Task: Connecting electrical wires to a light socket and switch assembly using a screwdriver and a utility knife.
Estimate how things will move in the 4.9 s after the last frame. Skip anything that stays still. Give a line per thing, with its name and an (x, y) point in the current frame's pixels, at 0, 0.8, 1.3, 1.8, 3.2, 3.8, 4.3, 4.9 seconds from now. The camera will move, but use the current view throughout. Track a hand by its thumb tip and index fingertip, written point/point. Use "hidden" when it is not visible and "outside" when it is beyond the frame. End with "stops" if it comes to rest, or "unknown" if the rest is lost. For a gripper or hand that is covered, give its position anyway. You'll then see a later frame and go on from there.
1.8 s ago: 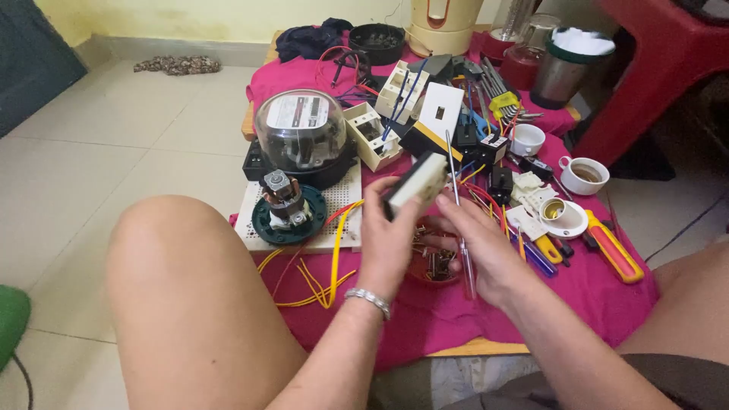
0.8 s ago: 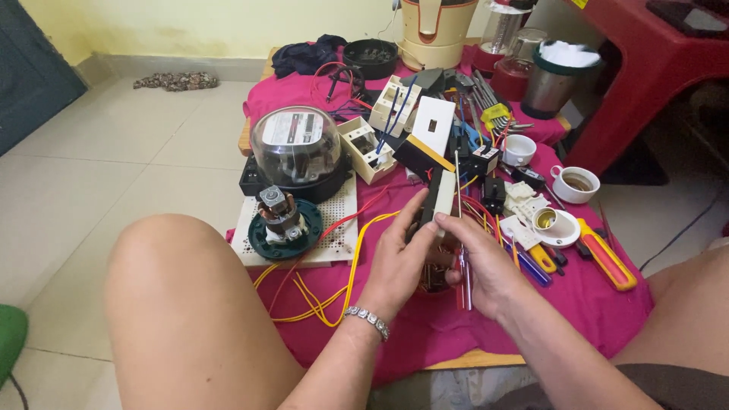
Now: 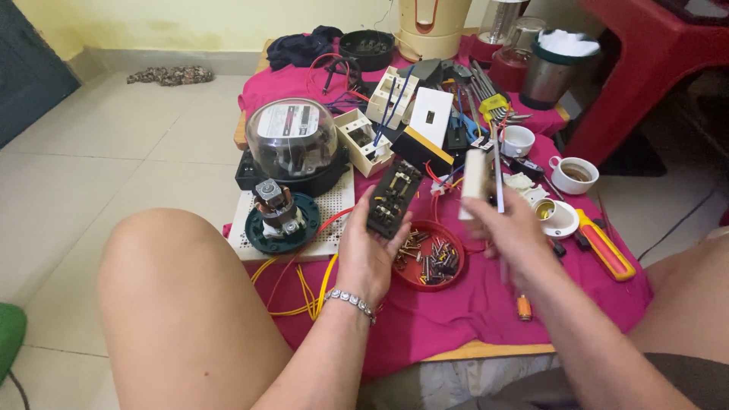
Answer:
black socket base: (393, 199) (376, 194) (368, 186) (373, 198) stops
cream socket cover: (474, 184) (519, 173) (531, 175) stops
long red-handled screwdriver: (500, 199) (544, 161) (472, 235) (443, 268) (443, 277) (444, 277) (441, 278) (441, 284)
long yellow wire: (326, 277) (315, 275) (302, 259) (301, 260) (307, 253) stops
left hand: (363, 199)/(371, 187) (358, 198)/(356, 183) (350, 191)/(347, 178) (353, 200)/(356, 189) (376, 212)/(371, 193) stops
right hand: (464, 198)/(483, 191) (520, 176)/(545, 179) (492, 278)/(476, 235) (463, 290)/(448, 272) (465, 290)/(437, 281) (457, 302)/(442, 276) (455, 300)/(436, 274) (451, 304)/(434, 277)

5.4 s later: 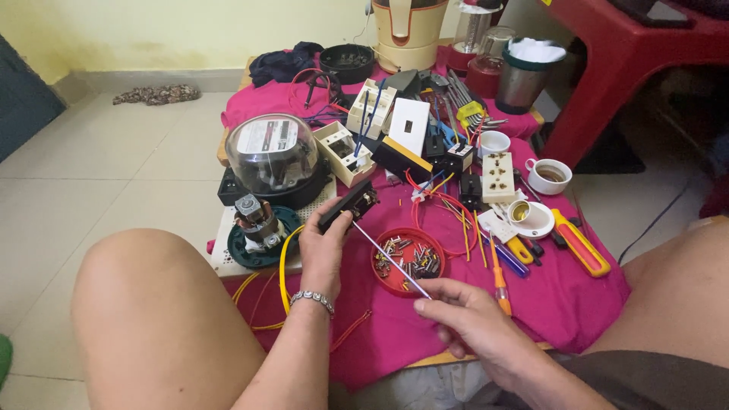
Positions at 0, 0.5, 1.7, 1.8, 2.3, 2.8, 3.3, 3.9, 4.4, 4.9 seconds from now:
left hand: (346, 218)/(340, 201) (345, 218)/(340, 201) (345, 218)/(339, 201) (345, 218)/(339, 201) (345, 218)/(340, 201) (345, 218)/(341, 202) (338, 213)/(331, 199) (333, 212)/(327, 201) (328, 212)/(326, 204) (327, 213)/(329, 203)
right hand: (421, 307)/(411, 293) (422, 303)/(410, 290) (435, 290)/(412, 282) (427, 297)/(411, 281) (427, 300)/(411, 286) (428, 299)/(413, 283) (428, 301)/(414, 276) (428, 299)/(412, 279) (429, 294)/(409, 286) (429, 292)/(410, 280)

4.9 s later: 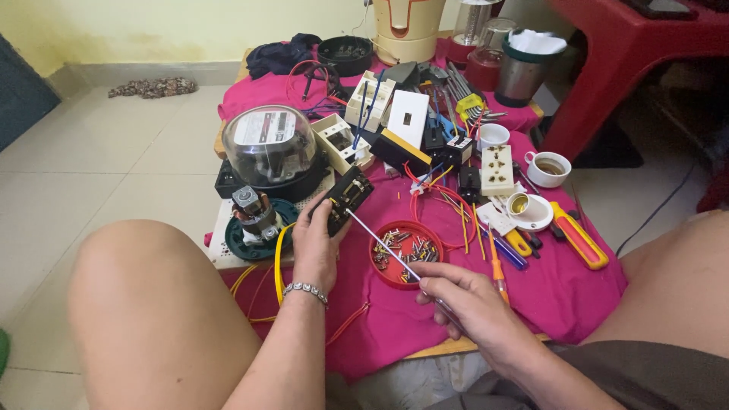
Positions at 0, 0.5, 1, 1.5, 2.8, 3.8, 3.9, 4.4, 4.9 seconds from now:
long red-handled screwdriver: (411, 272) (411, 271) (411, 266) (460, 261) (416, 270) (420, 275) (424, 277) (416, 269) (415, 258)
right hand: (427, 282)/(408, 271) (430, 279)/(410, 269) (431, 276)/(409, 265) (458, 274)/(461, 260) (435, 290)/(418, 274) (439, 278)/(416, 275) (442, 275)/(423, 283) (434, 282)/(415, 272) (438, 291)/(422, 259)

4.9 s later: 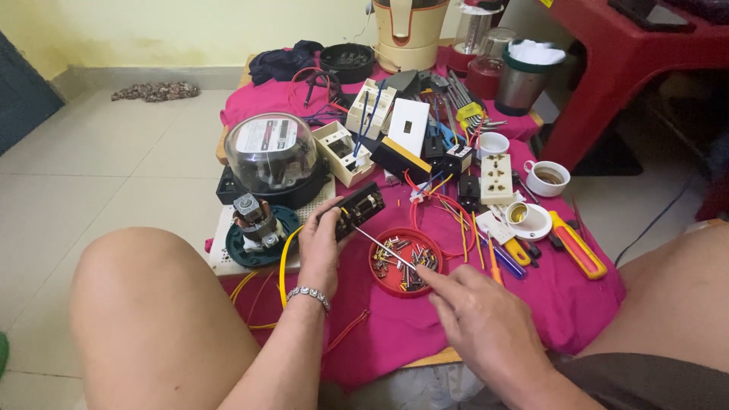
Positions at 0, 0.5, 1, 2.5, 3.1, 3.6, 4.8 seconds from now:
right hand: (440, 302)/(424, 270) (426, 308)/(419, 286) (436, 305)/(423, 275) (444, 305)/(429, 277) (443, 293)/(434, 279) (442, 297)/(435, 282) (432, 305)/(429, 276)

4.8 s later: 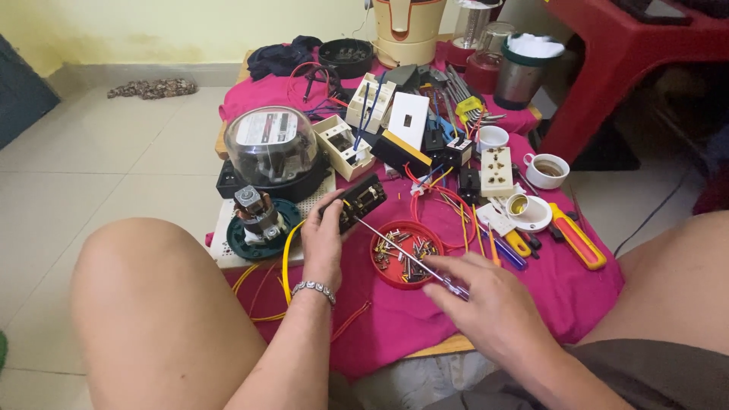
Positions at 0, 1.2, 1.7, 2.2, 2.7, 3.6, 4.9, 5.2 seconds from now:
black socket base: (357, 203) (362, 192) (359, 199) (354, 203) (370, 201) (406, 206) (426, 227) (423, 229)
long red-handled screwdriver: (418, 261) (430, 285) stops
orange tester screwdriver: (496, 257) (496, 257) (496, 257) (484, 255) (457, 240) (427, 265) (445, 292) (435, 279)
long yellow wire: (285, 262) (276, 280) (281, 280) (277, 291) (288, 307) (322, 278) (335, 274) (332, 280)
left hand: (337, 204)/(341, 192) (333, 198)/(348, 205) (332, 207)/(347, 214) (328, 206)/(339, 216) (348, 207)/(351, 202) (382, 218)/(384, 200) (416, 244)/(418, 220) (411, 244)/(412, 223)
right hand: (432, 292)/(429, 264) (484, 249)/(490, 238) (487, 256)/(494, 248) (490, 266)/(495, 258) (458, 243)/(455, 236) (426, 248)/(416, 225) (432, 239)/(434, 250) (429, 247)/(431, 252)

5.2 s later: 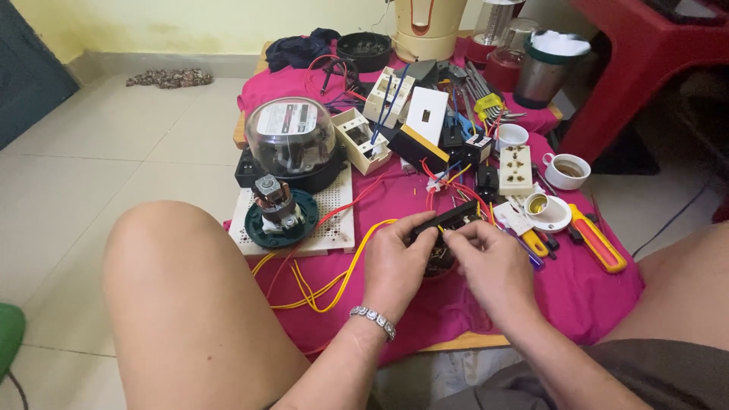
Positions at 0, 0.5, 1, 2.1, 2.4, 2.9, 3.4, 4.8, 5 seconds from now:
black socket base: (444, 222) (432, 224) (434, 220) (427, 216) (431, 216) (434, 215) (438, 217) (415, 213) (419, 216)
orange tester screwdriver: (469, 268) (464, 251) hidden (476, 238) (470, 241) (482, 279) (479, 272) (472, 281) (469, 277)
long yellow wire: (351, 269) (341, 277) (346, 273) (341, 262) (343, 261) (344, 260) (347, 260) (331, 284) (332, 282)
left hand: (432, 237)/(433, 215) (419, 225)/(413, 213) (422, 227)/(420, 211) (415, 223)/(410, 214) (419, 224)/(414, 215) (421, 223)/(415, 213) (425, 225)/(420, 215) (383, 214)/(390, 212) (388, 215)/(394, 212)
right hand: (450, 240)/(450, 246) (440, 242)/(446, 245) (458, 233)/(457, 228) (439, 242)/(440, 221) (443, 239)/(445, 231) (443, 237)/(444, 249) (441, 239)/(436, 243) (448, 240)/(443, 229) (444, 244)/(439, 224)

